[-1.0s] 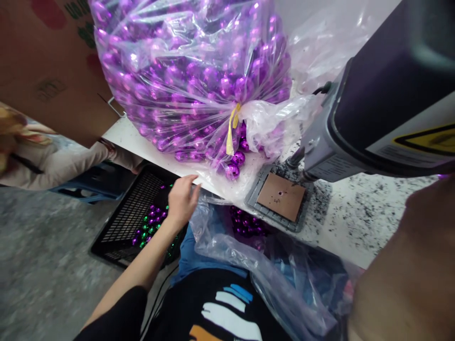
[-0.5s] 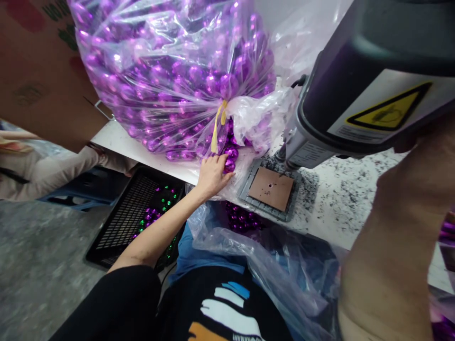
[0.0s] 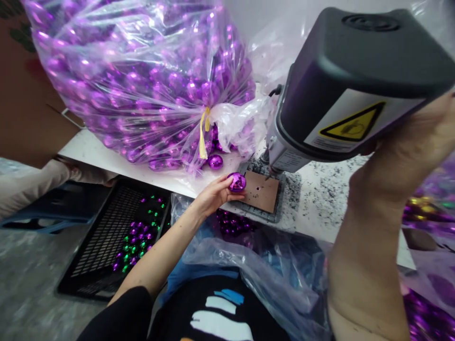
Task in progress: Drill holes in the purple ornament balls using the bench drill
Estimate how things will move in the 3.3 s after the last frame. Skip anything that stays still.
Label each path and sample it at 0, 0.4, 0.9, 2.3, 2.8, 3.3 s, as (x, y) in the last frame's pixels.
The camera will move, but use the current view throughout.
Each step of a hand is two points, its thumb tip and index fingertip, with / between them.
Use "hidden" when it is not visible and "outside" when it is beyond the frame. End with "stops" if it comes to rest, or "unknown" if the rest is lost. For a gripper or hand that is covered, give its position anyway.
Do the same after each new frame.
purple ornament ball: (237, 183) (247, 184) (260, 185) stops
drill feed lever with red grip: hidden (423, 122) (429, 119) (416, 141) (364, 193) (337, 201)
left hand: (236, 177)/(240, 179) (254, 188)/(248, 174) (264, 193)/(261, 175) (268, 189)/(263, 181) (269, 191)/(263, 183) (269, 191)/(264, 184)
right hand: (445, 67)/(374, 117) (440, 81)/(372, 118) (438, 78)/(374, 119) (409, 114)/(373, 140) (350, 184)/(336, 180) (332, 194)/(324, 188)

